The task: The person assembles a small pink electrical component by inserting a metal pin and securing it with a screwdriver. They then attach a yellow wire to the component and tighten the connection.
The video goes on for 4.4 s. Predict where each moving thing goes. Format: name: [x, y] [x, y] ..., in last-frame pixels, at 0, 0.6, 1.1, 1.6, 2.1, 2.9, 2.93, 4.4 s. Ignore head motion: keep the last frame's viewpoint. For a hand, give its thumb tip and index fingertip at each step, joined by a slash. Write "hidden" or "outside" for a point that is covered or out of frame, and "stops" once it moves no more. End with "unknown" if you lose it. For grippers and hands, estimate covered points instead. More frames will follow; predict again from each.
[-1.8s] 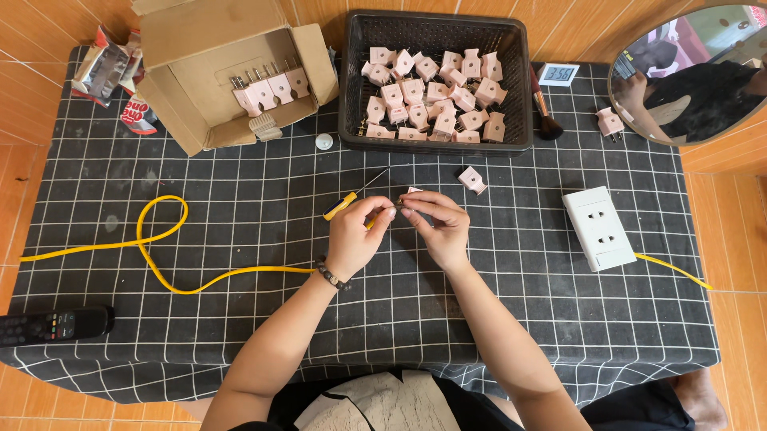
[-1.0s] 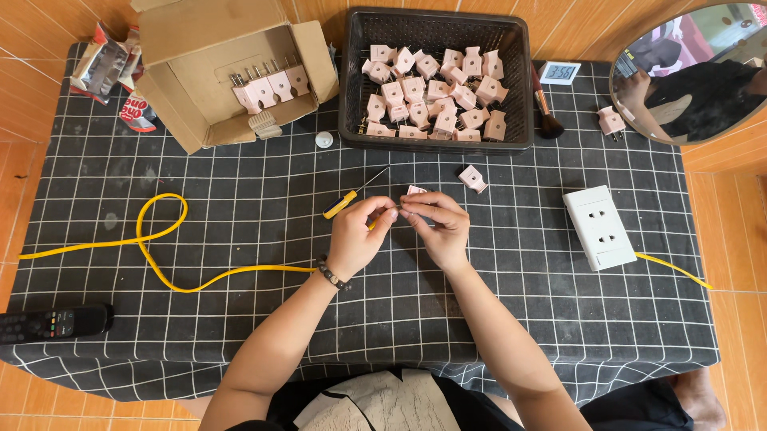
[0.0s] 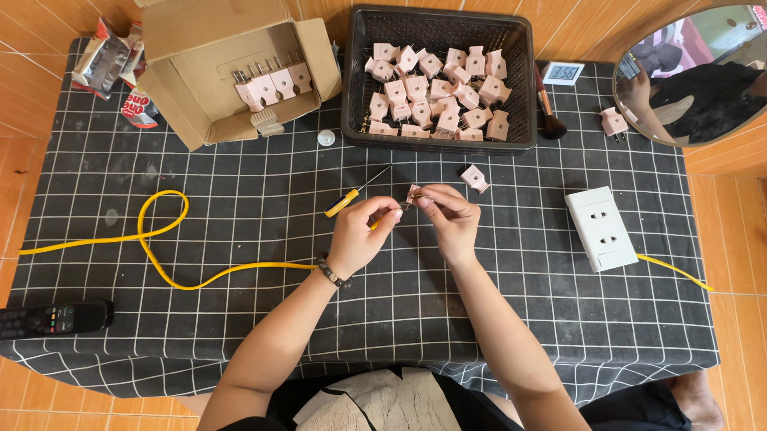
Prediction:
metal plug pin: [413, 198] [404, 202] [401, 204] [401, 205] [408, 202] [404, 205] stops
right hand: [417, 198]/[418, 189] [405, 208]/[408, 199] [400, 214]/[400, 210] [401, 213]/[397, 215] [409, 203]/[410, 197] [403, 213]/[403, 209] [404, 212]/[405, 207] [402, 215]/[401, 215]

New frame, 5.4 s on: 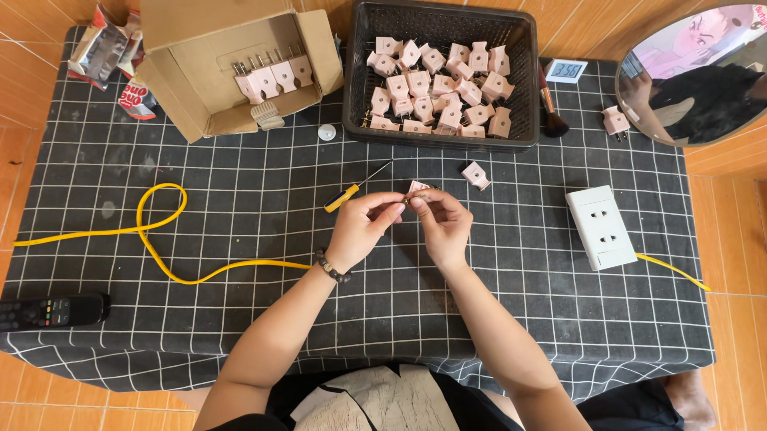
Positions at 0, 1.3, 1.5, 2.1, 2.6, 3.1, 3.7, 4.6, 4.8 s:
yellow cable: [182, 281] [184, 282] [185, 281] [185, 281] [201, 274] stops
yellow-handled screwdriver: [351, 192] [351, 192] [351, 192] [359, 186] [365, 181] [367, 191] [367, 190] [372, 195] [374, 191]
metal plug pin: [413, 196] [415, 194] [416, 194] [420, 189] [438, 181] stops
left hand: [402, 205]/[406, 197] [404, 205]/[407, 200] [402, 203]/[405, 195] [379, 195]/[382, 169] [355, 182]/[360, 168] [367, 185]/[368, 184] [367, 186]/[369, 183] [374, 195]/[380, 191] [375, 194]/[380, 187]
right hand: [415, 197]/[416, 194] [418, 193]/[418, 189] [417, 195]/[417, 190] [419, 190]/[420, 184] [440, 178]/[440, 174] [444, 178]/[444, 173] [437, 183]/[437, 179] [434, 185]/[435, 182] [439, 180]/[439, 177]

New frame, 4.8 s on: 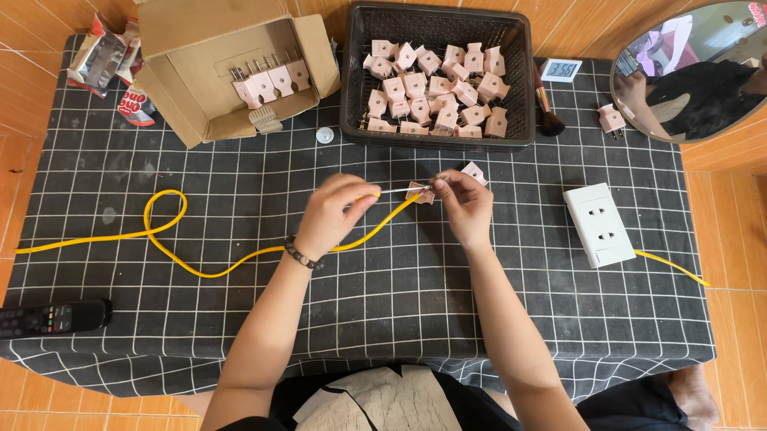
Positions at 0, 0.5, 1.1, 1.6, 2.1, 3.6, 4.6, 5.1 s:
yellow cable: [203, 275] [204, 275] [193, 280] [184, 285] stops
yellow-handled screwdriver: [372, 193] [355, 187] [349, 190] stops
metal plug pin: [434, 183] [435, 183] [423, 187] [416, 205] [416, 209] [412, 213] [390, 218] [393, 219]
metal plug pin: hidden hidden hidden [437, 182] [429, 192] [416, 197] stops
left hand: [373, 195]/[377, 189] [362, 190]/[362, 182] [390, 209]/[393, 200] [397, 204]/[403, 196] [399, 210]/[404, 202] [397, 203]/[399, 197] stops
right hand: [436, 181]/[436, 177] [439, 180]/[438, 178] [438, 190]/[437, 183] [443, 188]/[444, 181] [435, 187]/[430, 178] [420, 194]/[419, 192] [420, 193]/[420, 192] [420, 190]/[416, 186]

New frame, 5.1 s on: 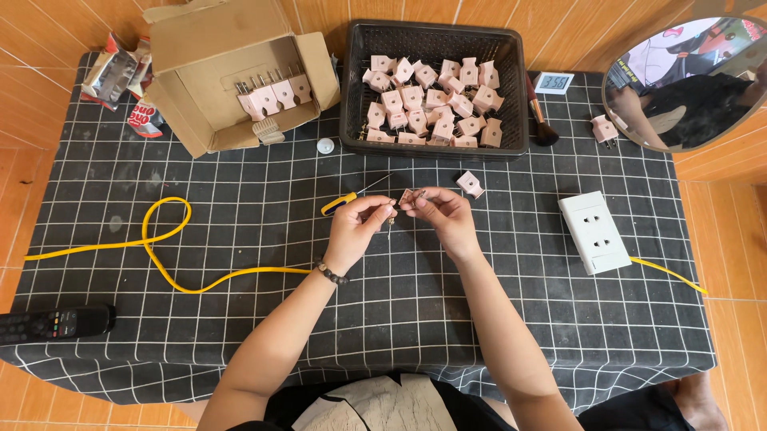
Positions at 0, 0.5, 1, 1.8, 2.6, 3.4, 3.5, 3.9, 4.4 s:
yellow cable: [186, 291] [185, 292] [185, 290] [181, 290] [183, 290] [183, 291] [183, 291] [184, 291] [204, 284]
metal plug pin: [391, 225] [393, 230] [392, 233] [386, 239] [397, 239] [399, 233] [399, 233] [399, 235] [419, 225]
metal plug pin: [413, 199] [412, 200] [406, 210] [405, 217] [407, 213] [402, 213] [402, 213] [401, 212] [431, 195]
left hand: [392, 207]/[394, 202] [395, 211]/[394, 206] [396, 212]/[398, 210] [397, 218]/[400, 217] [400, 220]/[402, 219] [397, 212]/[396, 210] [397, 212]/[397, 210] [397, 214]/[397, 212] [345, 208]/[354, 182]
right hand: [417, 198]/[414, 193] [414, 200]/[412, 197] [409, 206]/[406, 202] [408, 217]/[405, 209] [408, 211]/[409, 206] [402, 209]/[401, 202] [402, 210]/[402, 203] [398, 215]/[402, 206] [429, 197]/[429, 190]

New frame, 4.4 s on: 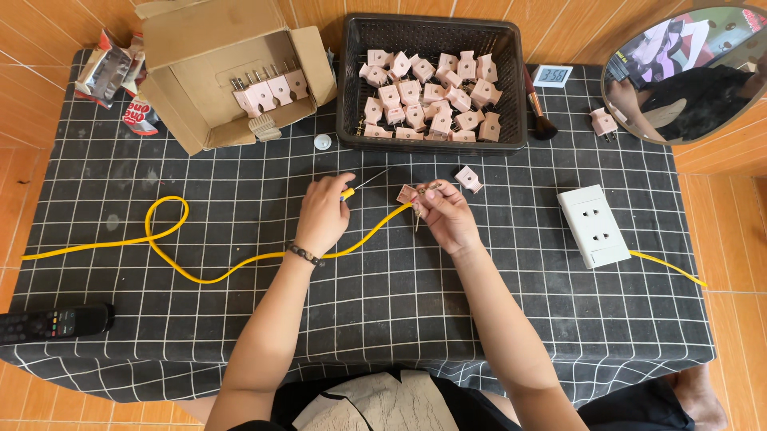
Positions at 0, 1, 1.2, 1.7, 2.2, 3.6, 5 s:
yellow-handled screwdriver: [348, 193] [362, 191] [362, 189] [361, 195] [363, 197] [365, 197] [370, 194]
metal plug pin: [417, 220] [433, 217] [434, 217] [432, 219] [429, 221] [426, 220] [431, 211]
left hand: [342, 204]/[351, 178] [363, 193]/[363, 184] [365, 195]/[362, 180] [362, 194]/[360, 191] [364, 196]/[361, 193] [362, 194]/[371, 179] [371, 199]/[373, 187]
right hand: [427, 192]/[427, 185] [440, 186]/[439, 176] [439, 186]/[439, 176] [437, 188]/[437, 177] [431, 191]/[432, 180] [424, 192]/[428, 185] [431, 185]/[434, 177]

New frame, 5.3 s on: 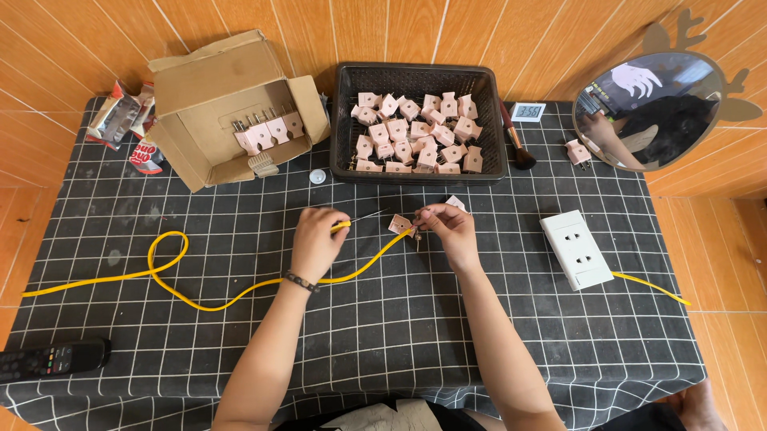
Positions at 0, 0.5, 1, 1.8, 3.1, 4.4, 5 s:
yellow cable: [205, 309] [202, 309] [204, 309] [205, 310] [209, 308] [204, 310] [196, 325]
metal plug pin: [417, 241] [412, 234] [411, 202] [409, 204] [408, 202] [404, 209] hidden
metal plug pin: [421, 214] [413, 208] [415, 216] [423, 211] [421, 208] [418, 213] [389, 244]
pink plug casing half: [455, 204] [455, 204] [455, 204] [455, 207] [435, 207] [408, 220] [387, 254]
left hand: [349, 229]/[350, 219] [384, 246]/[388, 234] [383, 244]/[387, 231] [384, 243]/[387, 233] [385, 245]/[393, 222] [390, 243]/[396, 230] [374, 243]/[387, 237]
right hand: [422, 212]/[420, 209] [426, 212]/[423, 200] [413, 220]/[412, 210] [444, 213]/[460, 200] [439, 208]/[438, 203] [402, 217]/[395, 213] [377, 254]/[372, 251]

